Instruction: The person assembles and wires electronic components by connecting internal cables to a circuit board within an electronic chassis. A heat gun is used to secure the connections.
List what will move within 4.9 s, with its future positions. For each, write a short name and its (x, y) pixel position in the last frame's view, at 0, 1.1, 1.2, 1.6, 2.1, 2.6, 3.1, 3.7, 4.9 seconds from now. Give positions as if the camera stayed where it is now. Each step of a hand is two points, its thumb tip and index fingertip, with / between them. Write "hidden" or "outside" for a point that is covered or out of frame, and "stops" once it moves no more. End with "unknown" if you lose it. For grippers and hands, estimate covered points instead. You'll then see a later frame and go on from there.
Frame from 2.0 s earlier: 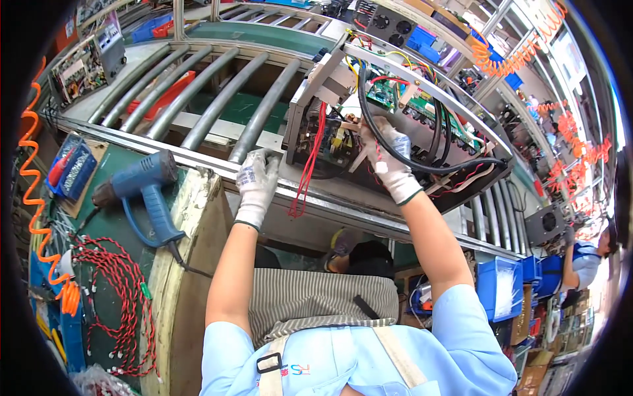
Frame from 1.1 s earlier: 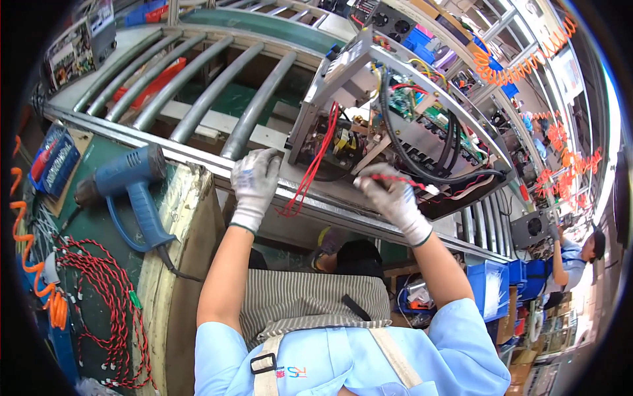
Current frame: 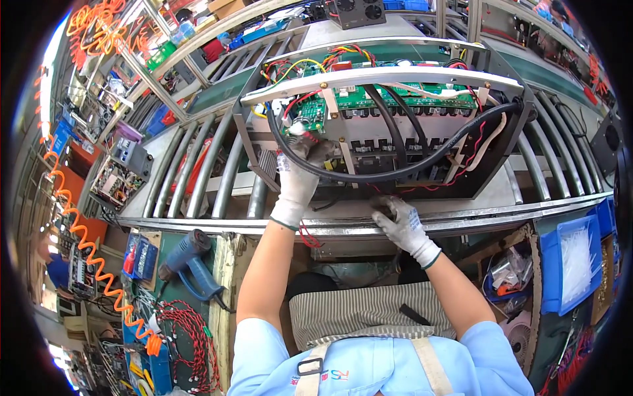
red-black twisted wire with white connector: (310, 137) (301, 141) (302, 142) (320, 151) (333, 126) hidden hidden hidden (339, 182)
left hand: (326, 147)/(324, 146) (328, 151)/(327, 152) (329, 152)/(329, 153) (332, 162)/(333, 150) (312, 171)/(312, 165) (318, 271)/(320, 255) (255, 167)/(262, 145) (340, 205)/(343, 174) (323, 206)/(320, 195)
right hand: (374, 215)/(377, 202) (376, 216)/(375, 207) (376, 217)/(375, 208) (377, 211)/(377, 204) (380, 207)/(380, 202) (369, 206)/(371, 198) (341, 195)/(342, 185) (346, 200)/(350, 193) (341, 185)/(340, 177)

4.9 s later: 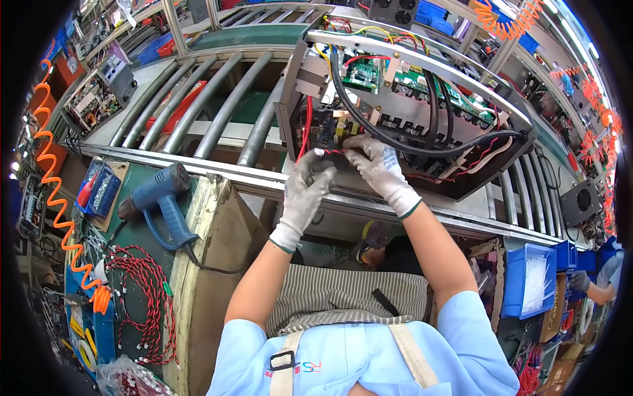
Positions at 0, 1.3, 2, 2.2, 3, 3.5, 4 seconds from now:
red-black twisted wire with white connector: (337, 152) (396, 134) (389, 136) (370, 135) hidden hidden hidden
bunch of long red wires: (305, 142) (305, 142) (305, 142) (305, 142) (228, 132) (241, 135) (248, 147)
thin black wire with white connector: hidden (284, 181) (284, 181) (284, 181) (284, 181) (297, 201) (258, 169)
left hand: (324, 167)/(320, 157) (284, 153)/(283, 146) (288, 155)/(284, 148) (282, 156)/(278, 148) (228, 150)/(221, 127) (264, 163)/(268, 157) (259, 190)/(258, 177)
right hand: (347, 153)/(347, 146) (369, 148)/(376, 149) (372, 156)/(372, 149) (365, 163)/(364, 155) (326, 201)/(329, 177) (324, 199)/(327, 178) (337, 204)/(337, 184)

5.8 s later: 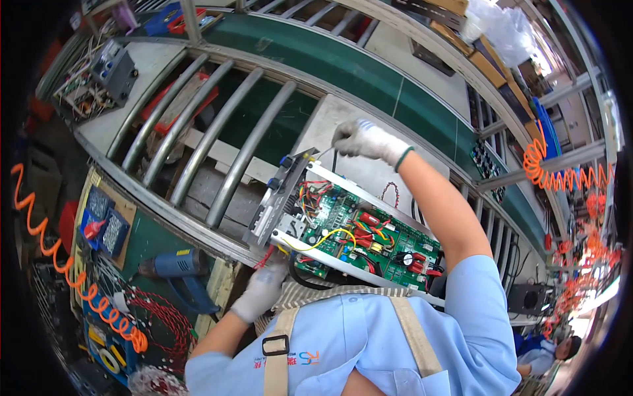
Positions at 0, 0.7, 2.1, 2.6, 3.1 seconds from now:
blue wire with connector: (323, 152) (368, 154) (348, 167) stops
left hand: (284, 277)/(289, 264) (349, 164)/(344, 157) (341, 164)/(343, 162) stops
right hand: (335, 150)/(337, 150) (379, 157)/(375, 152) (355, 188)/(356, 189) stops

